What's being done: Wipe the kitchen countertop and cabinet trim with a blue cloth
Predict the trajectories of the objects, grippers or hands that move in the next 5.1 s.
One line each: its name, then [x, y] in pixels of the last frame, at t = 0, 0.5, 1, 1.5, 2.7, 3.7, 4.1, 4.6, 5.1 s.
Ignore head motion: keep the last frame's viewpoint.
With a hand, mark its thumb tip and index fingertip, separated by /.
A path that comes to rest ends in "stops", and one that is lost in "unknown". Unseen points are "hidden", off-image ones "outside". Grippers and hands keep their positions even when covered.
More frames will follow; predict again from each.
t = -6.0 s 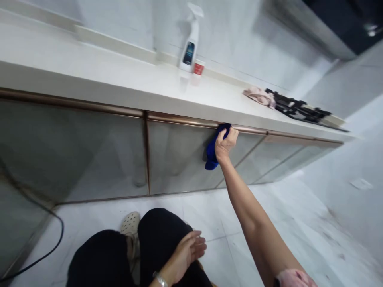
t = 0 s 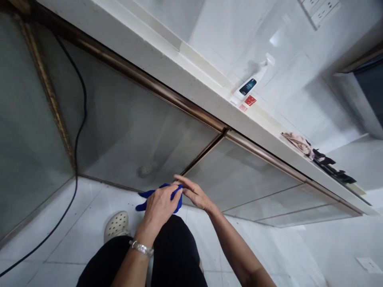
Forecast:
blue cleaning cloth: [162, 197] [189, 187] [223, 167] [202, 157] [198, 155] [170, 141] [129, 118] [194, 152] [196, 155]
left hand: [179, 189]/[181, 189] [184, 191]/[182, 182] [172, 176]/[171, 173] [178, 186]/[180, 184] [165, 202]/[168, 198] [183, 221]/[188, 216] [174, 213]/[177, 208] [175, 209]/[176, 204] [179, 218]/[181, 213]
right hand: [181, 190]/[174, 177] [205, 178]/[204, 185] [243, 157]/[241, 153] [208, 144]/[214, 129] [205, 139]/[199, 127] [164, 118]/[159, 106] [115, 95]/[107, 84] [203, 142]/[205, 128] [202, 144]/[207, 128]

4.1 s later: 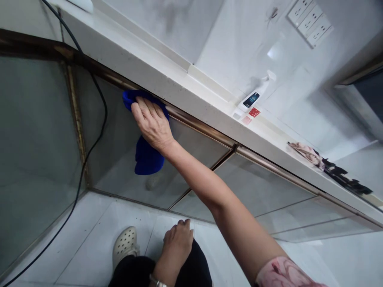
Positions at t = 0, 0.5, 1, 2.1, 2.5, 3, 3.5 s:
blue cleaning cloth: [148, 137] [207, 166] [209, 169] [207, 158] [201, 157] [199, 156] [192, 154]
left hand: [189, 230]/[190, 224] [190, 225]/[189, 219] [194, 235]/[194, 228] [199, 250]/[202, 240] [201, 252]/[204, 241] unknown
right hand: [138, 118]/[131, 108] [215, 157]/[217, 143] [215, 158]/[219, 143] [207, 152]/[211, 136] [201, 148]/[204, 134] [201, 148]/[205, 131] [197, 146]/[207, 129]

